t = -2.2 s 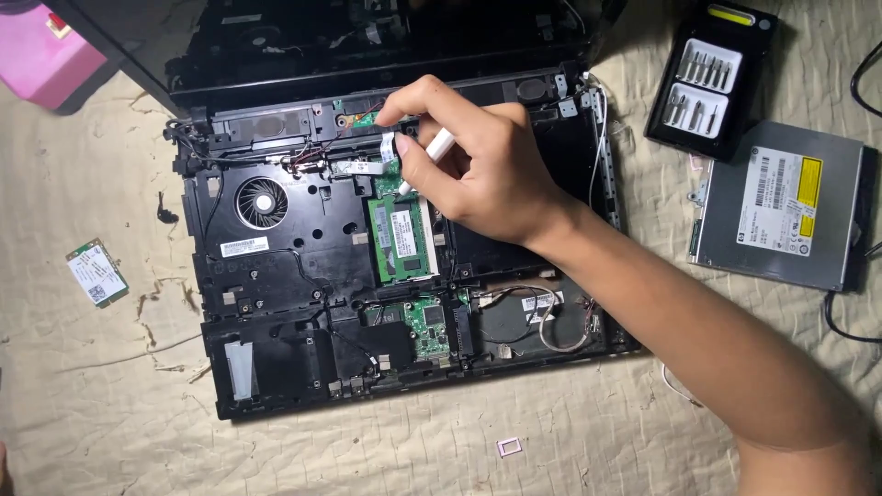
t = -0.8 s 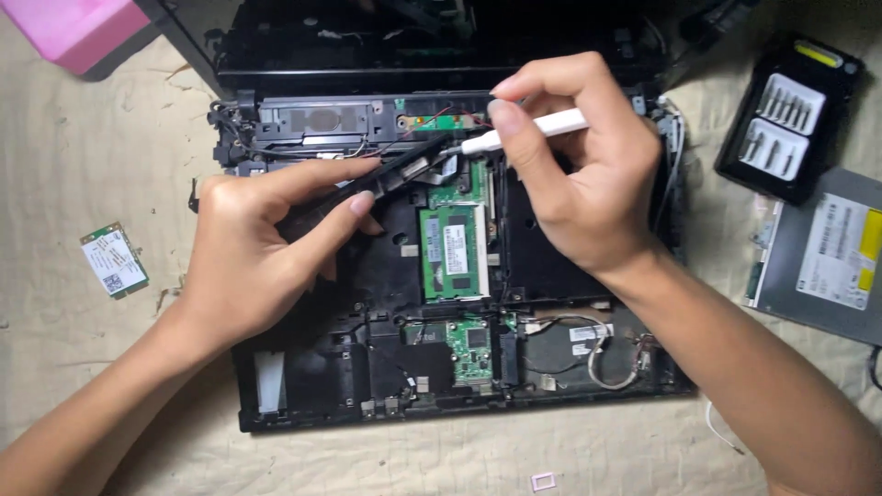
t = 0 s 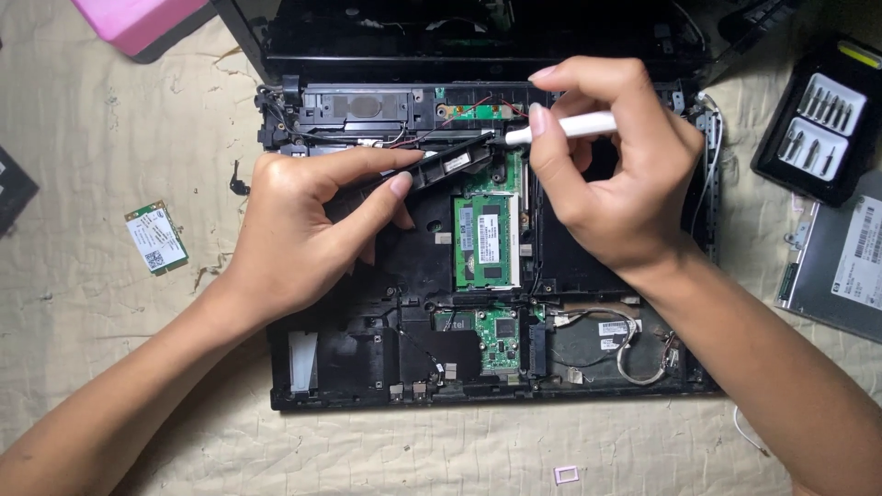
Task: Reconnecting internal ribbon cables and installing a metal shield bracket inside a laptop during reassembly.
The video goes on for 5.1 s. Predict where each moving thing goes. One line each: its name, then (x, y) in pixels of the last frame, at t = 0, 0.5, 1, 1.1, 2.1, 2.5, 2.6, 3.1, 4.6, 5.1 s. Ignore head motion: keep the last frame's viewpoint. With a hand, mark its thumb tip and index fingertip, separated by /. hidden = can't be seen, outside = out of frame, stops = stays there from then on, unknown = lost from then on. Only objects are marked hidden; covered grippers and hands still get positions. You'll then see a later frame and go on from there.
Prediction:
white precision screwdriver: (565, 128) (564, 151) (558, 154) (554, 157) (540, 167) (539, 178) (544, 179) (538, 186) (494, 180) (499, 177)
left hand: (404, 182)/(420, 159) (404, 182)/(423, 162) (403, 182)/(422, 162) (403, 183)/(422, 163) (406, 187)/(419, 166) (406, 192)/(417, 170) (408, 192)/(420, 172) (408, 196)/(423, 174) (407, 196)/(419, 179) (411, 195)/(426, 175)
right hand: (539, 106)/(546, 86) (536, 122)/(544, 116) (532, 125)/(535, 122) (525, 123)/(529, 128) (519, 140)/(500, 111) (511, 139)/(502, 106) (519, 139)/(509, 95) (514, 144)/(491, 112) (507, 151)/(482, 130) (502, 146)/(490, 128)

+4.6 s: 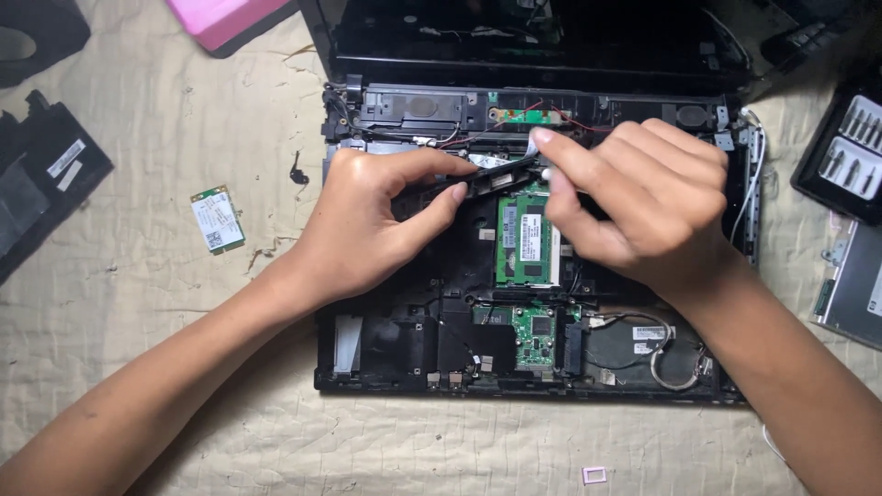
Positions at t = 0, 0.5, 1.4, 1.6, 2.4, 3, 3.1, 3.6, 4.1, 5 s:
white precision screwdriver: (547, 175) (553, 173) (609, 164) (635, 160) (615, 162) (628, 175) (609, 167) hidden hidden (618, 165)
right hand: (562, 148)/(540, 128) (558, 143)/(548, 126) (585, 126)/(572, 113) (603, 127)/(596, 110) (593, 130)/(589, 98) (593, 132)/(589, 127) (585, 126)/(580, 127) (609, 123)/(594, 128) (564, 133)/(577, 132) (581, 131)/(592, 80)

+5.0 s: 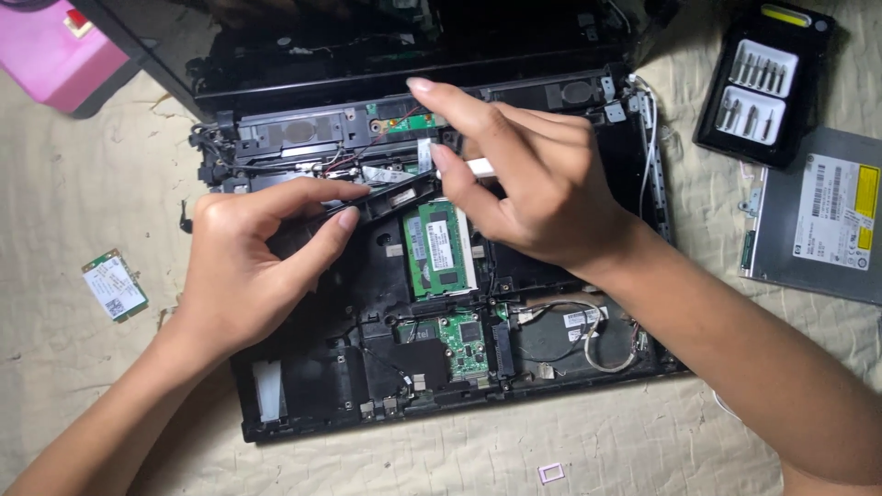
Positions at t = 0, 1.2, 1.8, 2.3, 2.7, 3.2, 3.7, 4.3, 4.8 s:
long black plastic bracket: (354, 211) (352, 209) (355, 210) (354, 208) (354, 208) (355, 208) (354, 208) (349, 206) (341, 189)
left hand: (352, 212)/(363, 194) (350, 211)/(364, 191) (352, 211)/(364, 193) (352, 212)/(364, 191) (353, 212)/(363, 191) (353, 213)/(366, 192) (354, 211)/(365, 194) (346, 207)/(361, 191) (333, 192)/(352, 173)
right hand: (438, 139)/(425, 88) (431, 150)/(420, 145) (440, 142)/(426, 122) (432, 144)/(429, 124) (444, 139)/(424, 123) (451, 144)/(424, 119) (427, 155)/(431, 132) (452, 151)/(416, 119) (448, 130)/(438, 124)

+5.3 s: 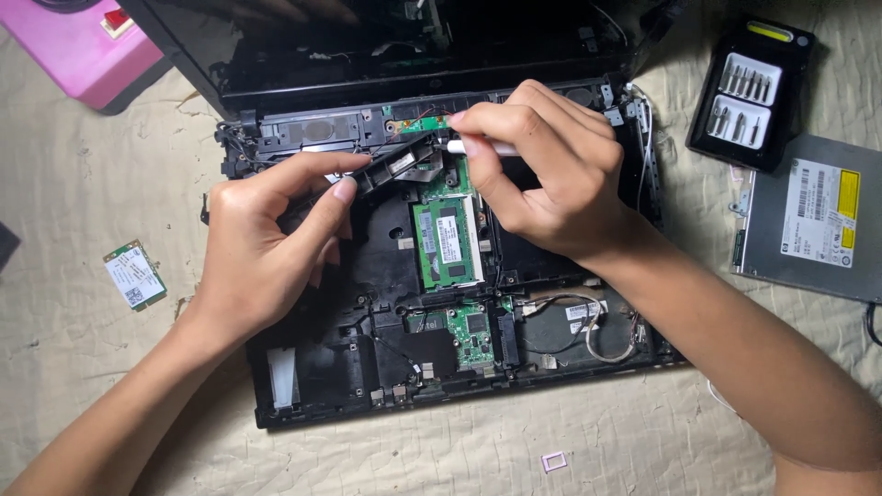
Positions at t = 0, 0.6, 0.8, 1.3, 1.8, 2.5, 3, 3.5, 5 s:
white precision screwdriver: (502, 147) (482, 148) (444, 143) (482, 151) (486, 156) (476, 155) (480, 152) (500, 136) (487, 129)
long black plastic bracket: (356, 180) (357, 181) (358, 184) (362, 186) (367, 194) (370, 193) (363, 195) (278, 145) (348, 152)
left hand: (348, 182)/(367, 169) (350, 183)/(368, 167) (354, 186)/(368, 169) (362, 196)/(374, 169) (365, 202)/(374, 177) (365, 200)/(377, 173) (375, 223)/(377, 167) (248, 134)/(286, 132) (348, 188)/(361, 163)
right hand: (473, 123)/(463, 123) (440, 140)/(451, 128) (445, 136)/(439, 123) (459, 133)/(441, 119) (443, 141)/(440, 130) (454, 139)/(432, 117) (443, 143)/(443, 130) (469, 124)/(464, 90) (462, 126)/(456, 103)

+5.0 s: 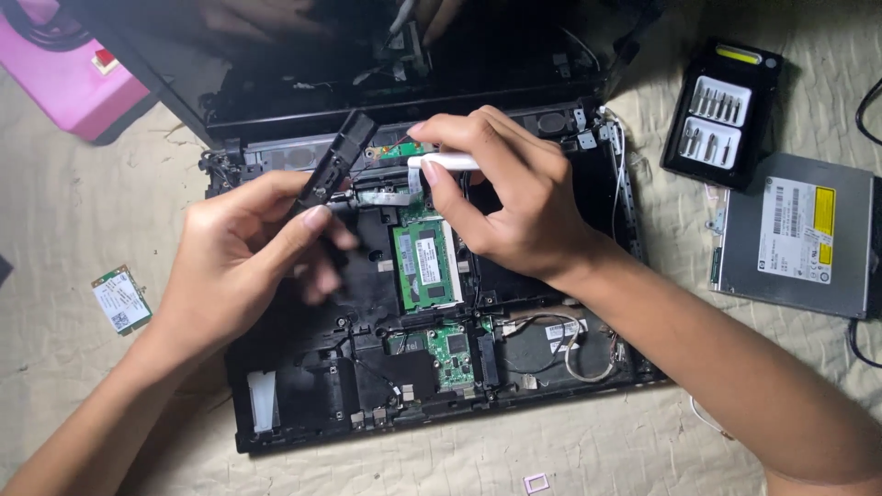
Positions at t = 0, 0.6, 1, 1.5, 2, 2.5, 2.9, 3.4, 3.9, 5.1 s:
white precision screwdriver: (452, 161) (456, 170) (418, 200) (389, 198) (393, 200) (395, 190) (399, 191) (393, 200) (385, 186) (398, 173)
long black plastic bracket: (324, 182) (313, 146) (343, 167) (362, 175) (366, 180) (367, 175) (371, 179) (378, 183) (355, 166) (358, 168)
left hand: (323, 217)/(337, 192) (310, 168)/(338, 193) (341, 196)/(363, 202) (359, 219)/(379, 166) (355, 214)/(381, 161) (357, 214)/(378, 171) (360, 216)/(377, 153) (366, 217)/(385, 163) (331, 194)/(361, 150) (342, 196)/(371, 156)
right hand: (428, 159)/(421, 137) (429, 166)/(431, 134) (401, 201)/(393, 169) (393, 218)/(395, 194) (401, 206)/(396, 198) (408, 204)/(404, 184) (393, 222)/(402, 187) (401, 213)/(398, 192) (396, 196)/(394, 188) (406, 177)/(407, 183)

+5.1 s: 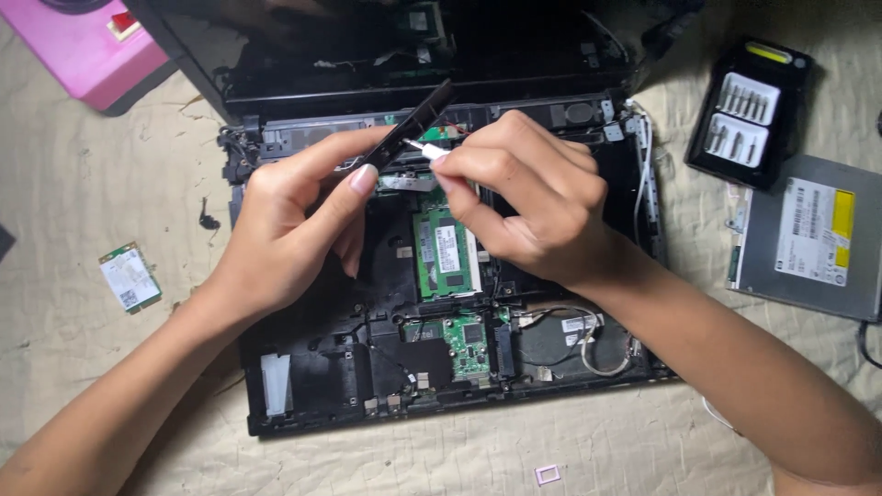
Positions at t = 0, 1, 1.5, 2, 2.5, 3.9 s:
white precision screwdriver: (434, 153) (441, 153) (437, 148) (506, 140) (504, 168) (465, 193)
long black plastic bracket: (387, 147) (389, 151) (387, 146) (378, 148) (399, 171) (392, 169)
left hand: (371, 176)/(399, 136) (380, 183)/(403, 119) (376, 177)/(401, 135) (368, 172)/(400, 140) (382, 197)/(406, 139) (371, 191)/(418, 158)
right hand: (442, 158)/(443, 165) (450, 161)/(451, 162) (447, 156)/(444, 152) (468, 129)/(476, 131) (473, 153)/(477, 144) (437, 184)/(418, 167)

